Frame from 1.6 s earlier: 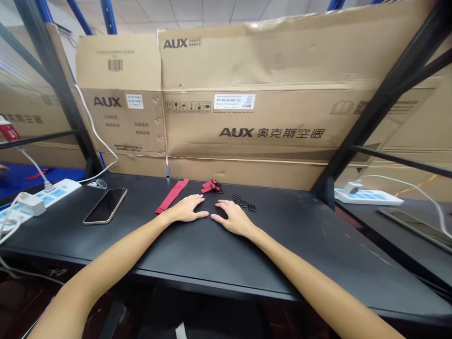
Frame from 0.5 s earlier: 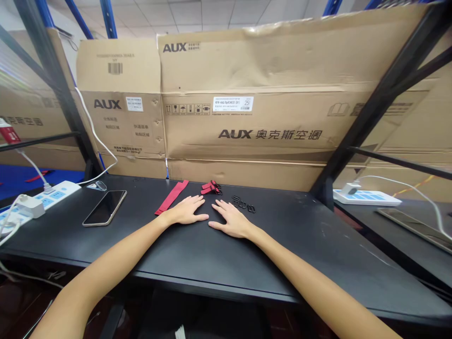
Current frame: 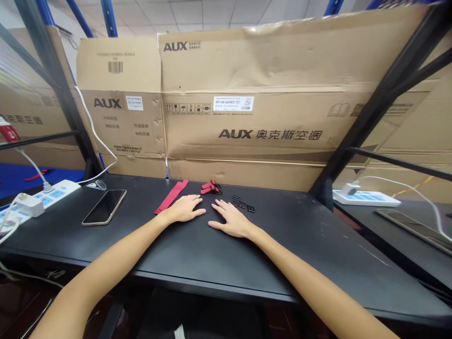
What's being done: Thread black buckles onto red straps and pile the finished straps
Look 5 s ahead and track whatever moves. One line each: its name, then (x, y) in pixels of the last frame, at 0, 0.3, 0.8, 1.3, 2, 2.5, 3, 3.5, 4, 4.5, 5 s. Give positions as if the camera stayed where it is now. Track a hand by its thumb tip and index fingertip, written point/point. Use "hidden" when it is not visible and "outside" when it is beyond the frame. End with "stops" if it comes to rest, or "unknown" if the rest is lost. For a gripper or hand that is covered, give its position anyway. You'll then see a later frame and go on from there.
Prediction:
red strap: (173, 196) (175, 192) (174, 191) (197, 202) (196, 206) (197, 207) (197, 208) (198, 208) (198, 210) (199, 209) (199, 214)
black slider buckle: (242, 205) (242, 205) hidden hidden (222, 208) (218, 208) (217, 208) (214, 209) (211, 213) (213, 212) (201, 227)
left hand: (205, 211)/(203, 200) (183, 198)/(182, 193) (174, 195)/(178, 189) (194, 202)/(203, 199) (206, 207)/(207, 212) (208, 210)/(205, 214) (206, 210)/(204, 212) (207, 211)/(206, 212) (208, 212)/(207, 214) (209, 210)/(212, 209) (193, 198)/(199, 195)

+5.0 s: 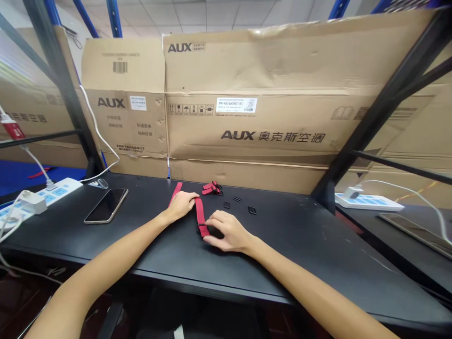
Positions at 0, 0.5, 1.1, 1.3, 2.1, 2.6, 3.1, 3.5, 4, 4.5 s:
red strap: (201, 215) (198, 220) (194, 221) (190, 222) (187, 225) (187, 225) (189, 226) stops
black slider buckle: (203, 228) (191, 239) (182, 236) (176, 235) (172, 236) (172, 236) (174, 238) (181, 234) stops
black ring buckle: (227, 205) (222, 206) (224, 206) (222, 205) (218, 209) (217, 211) (214, 212) (213, 212) (211, 212) hidden
left hand: (194, 199)/(200, 195) (208, 206)/(207, 197) (211, 205)/(210, 206) (211, 203)/(214, 205) (212, 213)/(214, 217) (211, 213)/(214, 219) (215, 217)/(220, 209) (215, 214)/(215, 215) (213, 214)/(207, 217) (214, 212)/(211, 214)
right hand: (208, 234)/(206, 227) (221, 213)/(219, 207) (222, 207)/(222, 204) (223, 206)/(223, 203) (222, 208)/(218, 204) (221, 210)/(216, 207) (216, 214)/(213, 215) stops

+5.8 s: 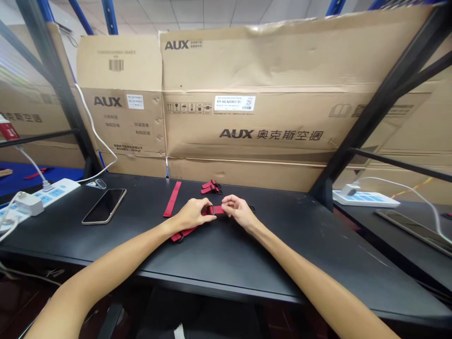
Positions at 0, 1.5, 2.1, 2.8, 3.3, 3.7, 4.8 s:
red strap: (194, 224) (201, 216) (210, 212) (212, 212) (214, 211) (214, 213) (218, 213)
left hand: (216, 218)/(213, 209) (194, 212)/(188, 206) (208, 204)/(209, 205) (213, 207)/(209, 213) (213, 207)/(210, 213) (218, 218)/(213, 207) (213, 208)/(209, 216)
right hand: (222, 206)/(224, 203) (216, 217)/(216, 212) (216, 213)/(216, 209) (214, 216)/(212, 206) stops

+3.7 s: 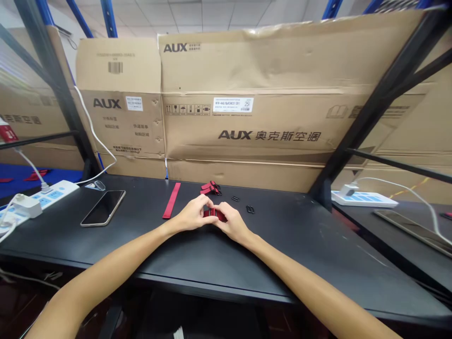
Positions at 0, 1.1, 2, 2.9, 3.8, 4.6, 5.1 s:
red strap: (213, 214) (218, 214) (218, 213) (213, 207) (207, 193) stops
left hand: (217, 218)/(213, 208) (212, 209)/(208, 216) (215, 210)/(210, 220) (215, 213)/(213, 207) (209, 214)/(207, 201) unknown
right hand: (212, 217)/(210, 209) (212, 219)/(213, 210) (209, 220)/(213, 207) (220, 204)/(221, 211) (222, 203)/(221, 204) (212, 227)/(210, 207) (212, 227)/(210, 207)

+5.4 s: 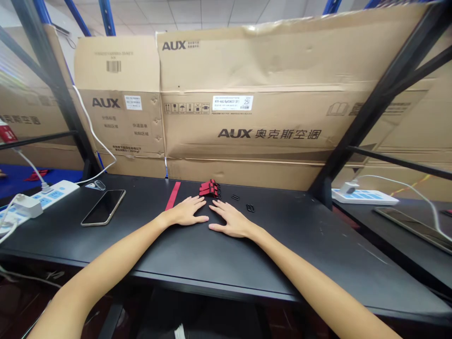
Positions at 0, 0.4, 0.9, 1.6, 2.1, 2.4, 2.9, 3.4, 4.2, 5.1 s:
red strap: (173, 196) (173, 196) (173, 196) (186, 205) (183, 206) (186, 211) (188, 212) (186, 210) (188, 213) (189, 213)
black slider buckle: (250, 208) (250, 208) (250, 208) (235, 208) (224, 207) (218, 207) (217, 208) (218, 208) (222, 209) (214, 209)

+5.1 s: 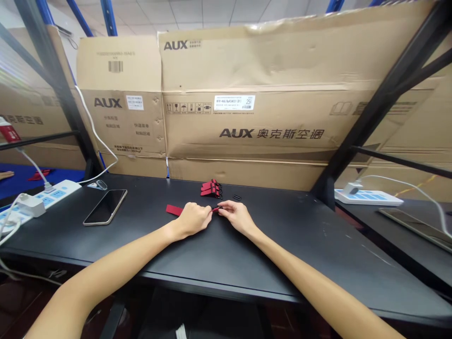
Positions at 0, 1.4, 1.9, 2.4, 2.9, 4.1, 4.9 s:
red strap: (191, 213) (188, 216) (204, 204) (200, 213) (192, 219) (188, 225) (189, 229)
black slider buckle: (216, 209) (215, 212) (207, 213) (200, 218) (189, 223) (180, 231) (182, 234)
black ring buckle: (237, 198) (237, 198) (237, 198) (229, 203) (221, 208) (220, 205) (216, 212)
left hand: (211, 213)/(207, 214) (213, 209)/(214, 212) (198, 198)/(200, 197) (200, 196)/(203, 199) (208, 202)/(207, 200) (211, 209)/(212, 213) (216, 215)/(217, 212)
right hand: (219, 210)/(217, 206) (217, 211)/(216, 212) (217, 213)/(216, 217) (227, 203)/(228, 195) (221, 210)/(218, 208) (223, 204)/(222, 204) (216, 212)/(214, 212)

